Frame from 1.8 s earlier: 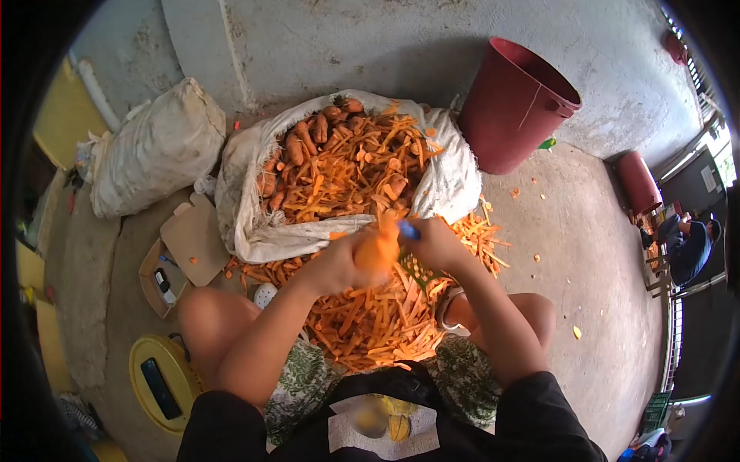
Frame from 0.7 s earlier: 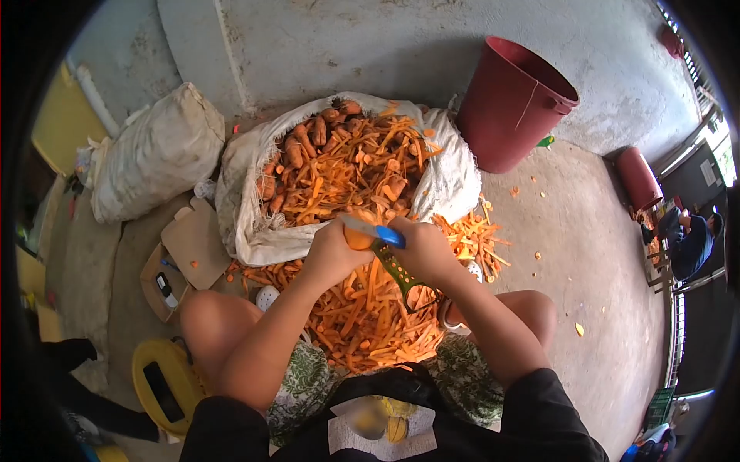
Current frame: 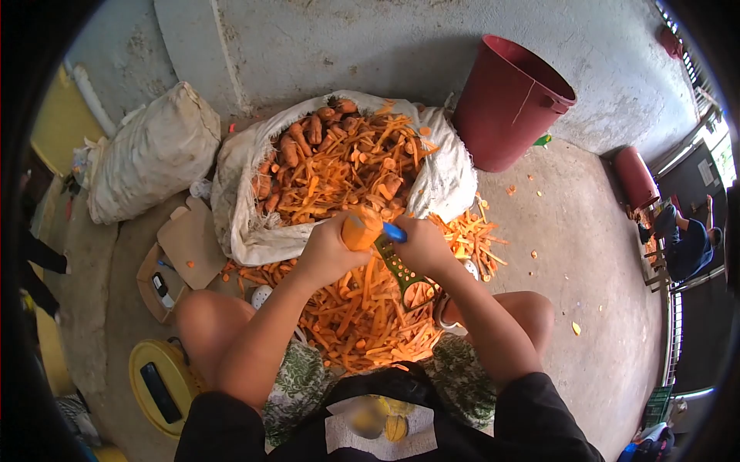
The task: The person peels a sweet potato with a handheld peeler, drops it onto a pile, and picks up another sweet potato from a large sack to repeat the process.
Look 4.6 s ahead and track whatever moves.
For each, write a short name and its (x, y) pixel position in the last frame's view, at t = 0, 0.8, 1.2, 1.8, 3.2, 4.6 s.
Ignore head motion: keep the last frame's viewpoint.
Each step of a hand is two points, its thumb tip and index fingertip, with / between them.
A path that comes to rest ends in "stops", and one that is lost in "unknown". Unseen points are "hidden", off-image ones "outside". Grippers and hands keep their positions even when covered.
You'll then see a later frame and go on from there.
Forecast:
blue-handled knife: (387, 229) (392, 232) (611, 102) (504, 256) (458, 288) (591, 301)
green grater-peeler: (401, 267) (397, 288) (585, 85) (541, 275) (502, 292) (616, 434)
short peeled sweet potato: (361, 230) (365, 262) (548, 59) hidden hidden hidden
left hand: (373, 256)/(367, 224) (357, 279)/(355, 239) (343, 289)/(347, 253) (353, 295)/(349, 268) (356, 295)/(349, 271) (358, 296)/(350, 275)
right hand: (396, 237)/(398, 234) (378, 259)/(374, 259) (601, 77)/(581, 69) (563, 219)/(556, 241) (519, 246)/(510, 261) (576, 374)/(591, 431)

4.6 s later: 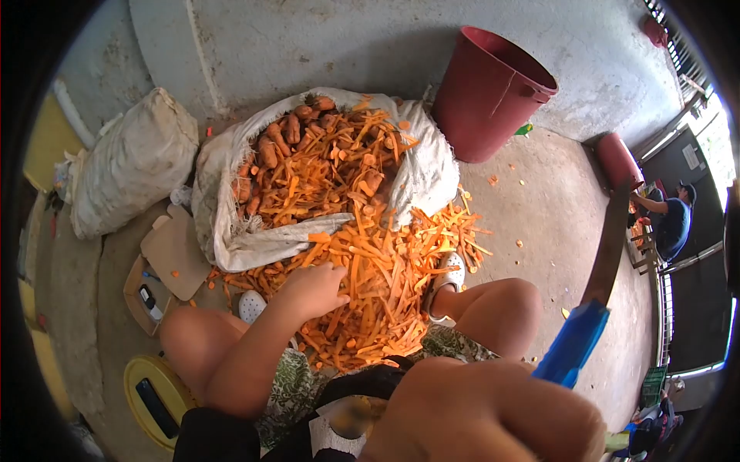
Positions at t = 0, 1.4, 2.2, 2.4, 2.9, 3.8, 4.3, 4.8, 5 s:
blue-handled knife: (590, 310) (485, 159) (471, 170) (473, 172) (475, 171) (484, 141) (441, 173) (383, 184) (409, 169)
green grater-peeler: (616, 441) (472, 183) (472, 184) (473, 186) (473, 184) (441, 165) (389, 215) (347, 229) (375, 195)
large thick sweet potato: hidden hidden hidden hidden (342, 116) (384, 172) (362, 281) (348, 268) (357, 270)
left hand: (345, 299)/(335, 278) (323, 209)/(320, 205) (347, 129)/(353, 125) (344, 137)/(352, 135) (340, 130)/(347, 126) (356, 158)/(382, 153) (345, 245)/(370, 257) (331, 236)/(355, 238) (346, 242)/(369, 252)
right hand: (575, 383)/(592, 440) (476, 159)/(481, 167) (475, 174)/(475, 169) (476, 177)/(476, 173) (476, 175)/(477, 171) (460, 142)/(454, 151) (412, 175)/(405, 198) (360, 187)/(362, 208) (396, 165)/(392, 180)

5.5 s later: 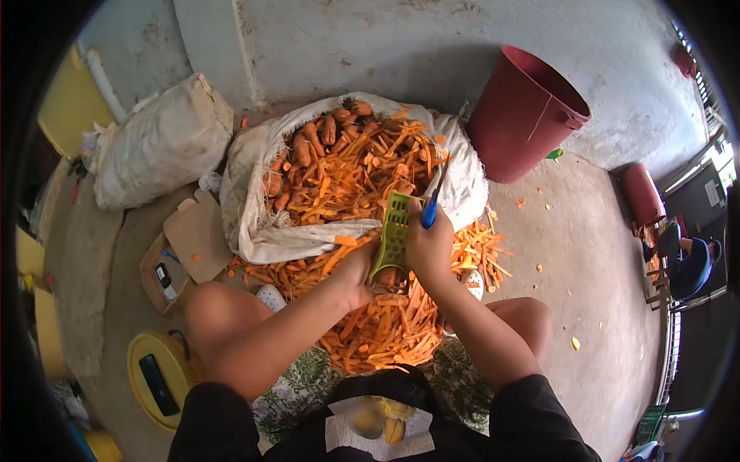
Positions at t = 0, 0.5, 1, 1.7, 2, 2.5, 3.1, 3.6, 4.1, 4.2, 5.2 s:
blue-handled knife: (432, 202) (498, 182) (436, 204) (464, 196) (463, 198) (498, 184) (490, 184) (436, 207) (441, 211) (433, 215) (494, 188)
green grater-peeler: (393, 237) (459, 199) (399, 235) (425, 216) (418, 222) (458, 199) (454, 198) (398, 236) (395, 246) (391, 250) (456, 201)
large thick sweet potato: (388, 273) (402, 284) (391, 272) (398, 285) (386, 273) (404, 293) (399, 295) (392, 277) (388, 280) (386, 285) (404, 297)
left hand: (382, 239)/(400, 248) (396, 251)/(413, 266) (383, 241)/(402, 254) (395, 257)/(413, 270) (385, 238)/(405, 254) (404, 258)/(420, 271) (400, 263)/(414, 277) (378, 245)/(395, 256) (380, 244)/(399, 257) (379, 247)/(397, 258) (398, 267)/(417, 283)
right hand: (415, 199)/(411, 215) (483, 177)/(473, 189) (423, 199)/(421, 212) (449, 190)/(445, 202) (442, 190)/(435, 210) (481, 178)/(470, 191) (476, 176)/(467, 190) (419, 201)/(417, 216) (418, 210)/(410, 224) (415, 210)/(409, 224) (479, 181)/(469, 193)

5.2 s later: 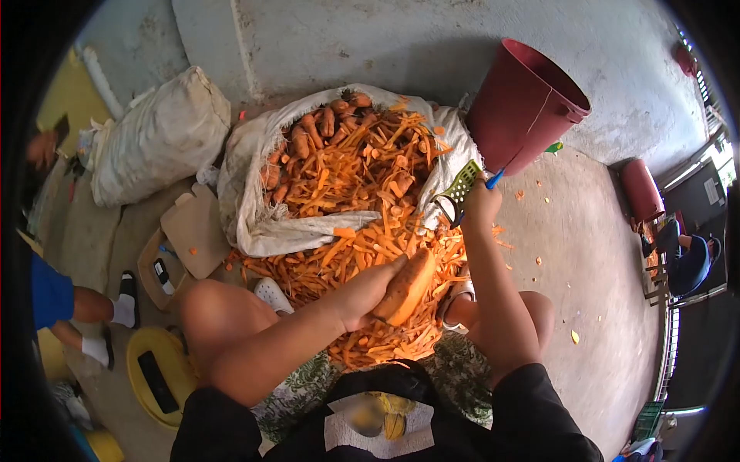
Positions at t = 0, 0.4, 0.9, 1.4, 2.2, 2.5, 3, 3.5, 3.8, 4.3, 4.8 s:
blue-handled knife: (496, 178) (436, 202) (440, 204) (475, 181) (489, 179) (428, 204) (505, 176) (426, 197) (408, 221) (402, 235) (403, 244)
green grater-peeler: (458, 191) (393, 236) (401, 232) (430, 204) (448, 194) (391, 234) (468, 186) (425, 244) (423, 263) (419, 276) (414, 280)
large thick sweet potato: (406, 288) (388, 275) (393, 270) (389, 267) (388, 267) (385, 270) (407, 282) (372, 250) (374, 229) (373, 231) (374, 237)
left hand: (400, 257)/(419, 273) (379, 237)/(401, 243) (384, 237)/(402, 246) (389, 238)/(405, 253) (387, 239)/(406, 255) (377, 231)/(398, 236) (404, 249)/(422, 270) (382, 229)/(387, 226) (389, 246)/(379, 220) (380, 244)/(371, 217) (379, 248)/(375, 219)
right hand: (481, 171)/(470, 183) (413, 199)/(413, 218) (424, 196)/(425, 213) (455, 176)/(444, 191) (474, 172)/(461, 183) (411, 198)/(415, 214) (491, 169)/(482, 180) (421, 212)/(427, 216) (417, 235)/(422, 232) (411, 249)/(413, 244) (407, 257)/(410, 253)

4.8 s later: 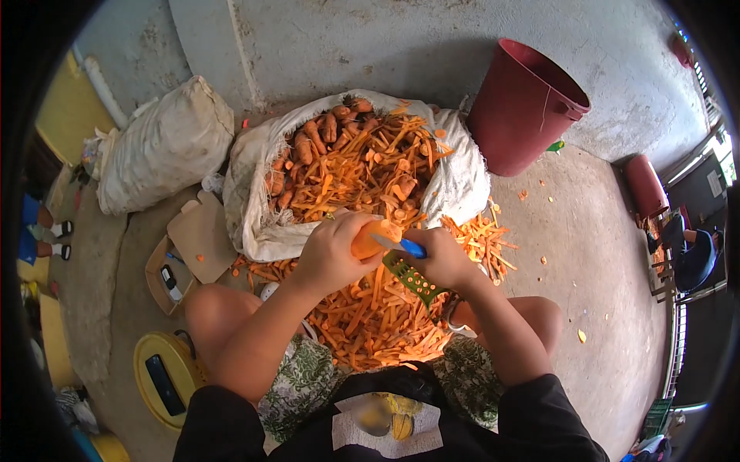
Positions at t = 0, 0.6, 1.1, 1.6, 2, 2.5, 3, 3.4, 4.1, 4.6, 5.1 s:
blue-handled knife: (402, 245) (421, 219) (417, 201) (395, 223) (393, 225) (398, 227) (423, 215) (451, 192) (543, 114) (565, 137) (487, 178)
green grater-peeler: (414, 280) (424, 254) (402, 277) (408, 261) (402, 264) (400, 268) (414, 251) (433, 236) (518, 137) (529, 167) (468, 206)
large thick sweet potato: (373, 238) (395, 301) (393, 232) (371, 224) (368, 216) (371, 217) (384, 245) (383, 243) (493, 111) hidden hidden
left hand: (378, 248)/(373, 220) (413, 312)/(405, 276) (391, 251)/(384, 215) (375, 242)/(358, 218) (373, 231)/(355, 205) (378, 232)/(369, 201) (394, 273)/(398, 237) (386, 261)/(382, 234) (355, 285)/(347, 259) (359, 270)/(345, 264) (334, 269)/(328, 270)
right hand: (407, 257)/(410, 253) (422, 235)/(423, 238) (399, 219)/(393, 215) (412, 238)/(421, 233) (408, 240)/(419, 239) (401, 242)/(408, 244) (412, 228)/(413, 235) (434, 208)/(427, 213) (520, 114)/(513, 123) (544, 138)/(529, 134) (471, 181)/(472, 187)

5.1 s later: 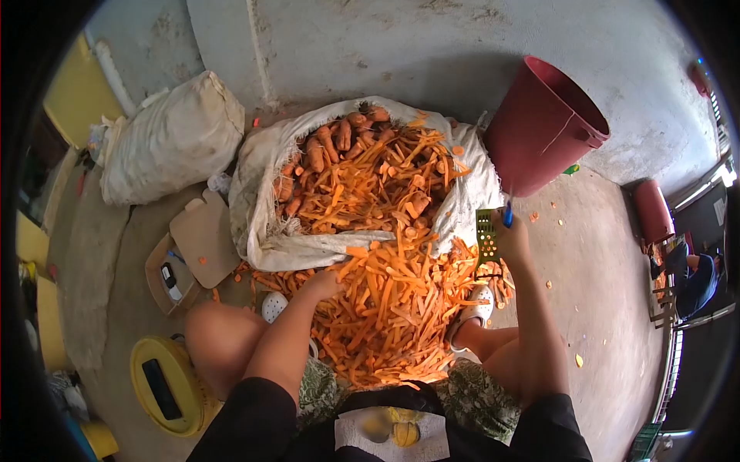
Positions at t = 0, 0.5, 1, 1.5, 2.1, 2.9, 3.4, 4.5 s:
blue-handled knife: (509, 213) (481, 214) (487, 213) (487, 217) (494, 227) (483, 222) (487, 225) (470, 220)
green grater-peeler: (487, 240) (477, 237) (484, 231) (484, 234) (491, 243) (480, 239) (484, 242) (467, 237)
handful of orange peelings: hidden hidden hidden (365, 170) (375, 165) (331, 214) (352, 239) hidden
left hand: (341, 289)/(335, 289) (329, 227)/(326, 226) (334, 174)/(331, 173) (350, 157)/(347, 153) (385, 175)/(381, 152) (352, 214)/(346, 211) (365, 178)/(356, 166) (404, 214)/(394, 226)
right hand: (493, 215)/(493, 220) (477, 217)/(481, 216) (486, 218)/(488, 212) (484, 221)/(487, 218) (490, 232)/(494, 228) (479, 226)/(482, 224) (482, 228)/(486, 227) (465, 224)/(470, 223)

